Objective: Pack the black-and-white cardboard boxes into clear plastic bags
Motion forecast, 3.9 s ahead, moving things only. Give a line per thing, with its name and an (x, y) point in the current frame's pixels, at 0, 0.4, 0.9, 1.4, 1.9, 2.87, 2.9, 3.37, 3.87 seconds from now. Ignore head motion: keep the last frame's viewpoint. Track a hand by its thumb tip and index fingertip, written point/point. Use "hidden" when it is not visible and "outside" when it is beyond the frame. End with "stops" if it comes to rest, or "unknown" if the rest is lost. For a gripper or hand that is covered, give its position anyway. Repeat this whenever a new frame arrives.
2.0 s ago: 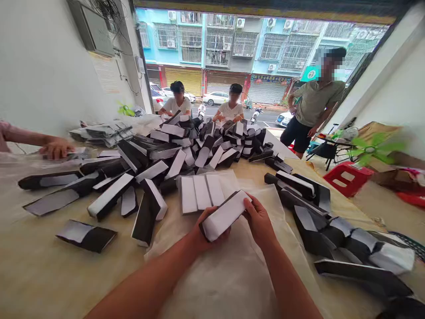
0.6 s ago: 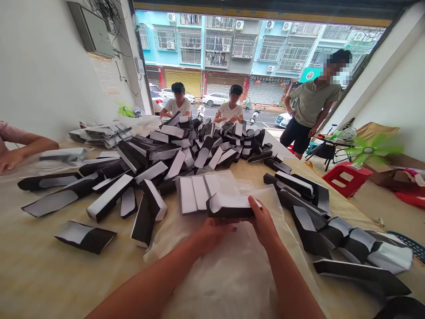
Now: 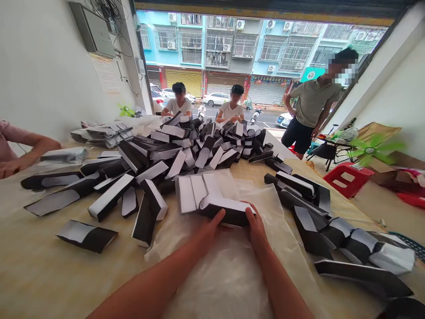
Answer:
black-and-white cardboard box: (227, 211) (228, 211) (227, 211) (227, 209) (225, 211) (212, 198) (213, 198) (214, 199) (215, 201)
left hand: (224, 209)/(226, 204) (225, 209)/(225, 205) (227, 212)/(227, 206) (223, 207)/(225, 203) (222, 209)/(227, 204) (215, 200)/(212, 195) (216, 200)/(212, 196) unknown
right hand: (248, 206)/(240, 204) (241, 208)/(241, 205) (237, 213)/(240, 205) (249, 212)/(243, 196) (242, 210)/(241, 205) (231, 202)/(231, 203) (232, 201)/(231, 202) (237, 203)/(236, 203) (232, 200)/(233, 204)

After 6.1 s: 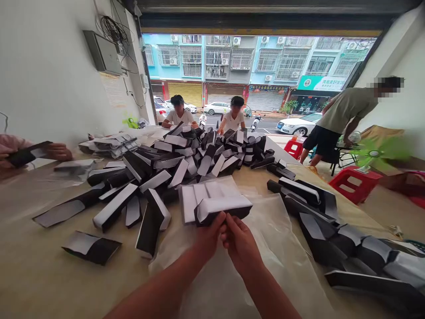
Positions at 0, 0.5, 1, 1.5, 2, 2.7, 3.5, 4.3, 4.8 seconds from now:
black-and-white cardboard box: (222, 211) (223, 211) (221, 209) (227, 214) (225, 214) (224, 216) (224, 217) (224, 215) (256, 210)
left hand: (225, 213)/(222, 225) (227, 214)/(219, 231) (220, 210)/(218, 204) (225, 215)/(226, 203) (222, 210)/(219, 199) (224, 212)/(219, 198) (224, 210)/(220, 196) (225, 209)/(223, 197) (255, 247)/(242, 235)
right hand: (228, 214)/(227, 224) (225, 215)/(225, 227) (234, 207)/(231, 225) (237, 220)/(244, 215) (234, 228)/(241, 218) (234, 227)/(240, 220) (235, 236)/(240, 221) (234, 236)/(240, 219) (263, 228)/(272, 214)

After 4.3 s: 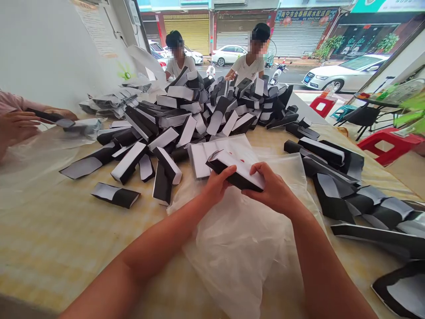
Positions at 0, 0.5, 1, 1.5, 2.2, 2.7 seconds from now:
black-and-white cardboard box: (234, 171) (270, 167) (274, 208) (280, 194) (257, 170) (256, 165)
clear plastic bag with boxes: (232, 213) (232, 213) (231, 214) (237, 204) (236, 195) (237, 194)
left hand: (236, 165)/(234, 155) (266, 199)/(251, 190) (246, 198)/(247, 199) (253, 175)/(252, 173) (256, 186)/(262, 184) (252, 183)/(258, 181)
right hand: (244, 190)/(251, 175) (275, 184)/(287, 171) (298, 223)/(293, 203) (292, 209)/(294, 199) (258, 184)/(257, 181) (260, 183)/(263, 180)

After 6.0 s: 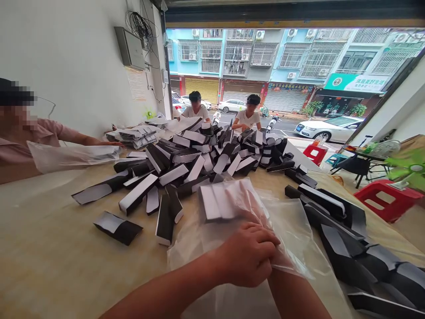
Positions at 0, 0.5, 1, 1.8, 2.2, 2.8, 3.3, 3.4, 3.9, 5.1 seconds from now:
black-and-white cardboard box: (248, 198) (250, 199) (252, 199) (251, 203) (262, 202) (260, 206) (260, 206) (260, 206) (260, 206) (262, 209)
clear plastic bag with boxes: (246, 226) (245, 228) (241, 234) (235, 256) (239, 254) (237, 256) (233, 257) (233, 256) (233, 252) (236, 256)
black-and-white cardboard box: (165, 221) (165, 221) (165, 221) (165, 221) (165, 221) (165, 221) (164, 215) (164, 213) (195, 191) (253, 187)
left hand: (267, 261)/(273, 267) (268, 267)/(272, 272) (255, 242)/(263, 252) (212, 224)/(203, 214) (212, 223)/(211, 201) (204, 220)/(202, 205) (184, 221)/(173, 203) (189, 218)/(176, 204) (196, 215)/(194, 197) (218, 216)/(213, 205)

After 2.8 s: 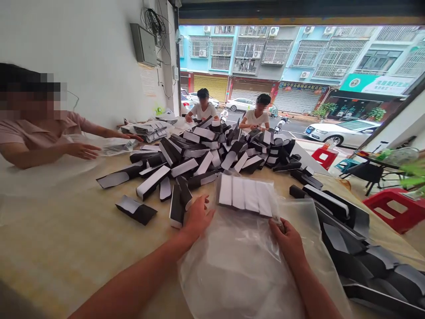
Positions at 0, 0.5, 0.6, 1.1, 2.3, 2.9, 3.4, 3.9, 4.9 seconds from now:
black-and-white cardboard box: (177, 206) (175, 201) (175, 200) (205, 181) (259, 181) (259, 181) hidden hidden hidden
left hand: (211, 209)/(209, 195) (192, 209)/(182, 193) (197, 207)/(185, 194) (204, 203)/(203, 187) (224, 206)/(219, 197) (220, 202)/(216, 196) (214, 203)/(208, 195) (217, 215)/(211, 189) (213, 220)/(211, 188)
right hand: (269, 219)/(269, 219) (268, 221)/(270, 220) (267, 221)/(270, 220) (267, 221)/(269, 222) (270, 223)/(267, 225) (271, 224)/(271, 213) (266, 230)/(268, 217) (268, 231)/(269, 218) (272, 239)/(276, 211)

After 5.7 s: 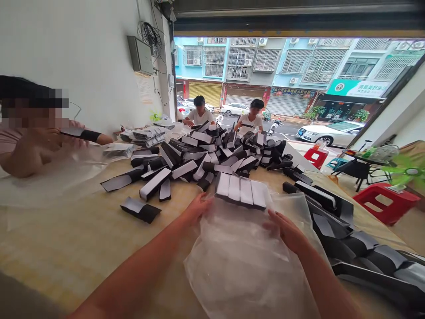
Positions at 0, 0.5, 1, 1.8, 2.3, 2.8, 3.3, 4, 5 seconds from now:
clear plastic bag with boxes: (238, 239) (236, 229) (239, 234) (237, 238) (237, 236) (238, 242) (239, 245) (244, 249) (244, 248)
left hand: (214, 196)/(207, 194) (221, 197)/(214, 191) (215, 206)/(204, 195) (213, 226)/(206, 198) (209, 238)/(212, 203) (211, 222)/(210, 202) (209, 226)/(198, 231) (203, 256)/(210, 250) (210, 242)/(212, 242)

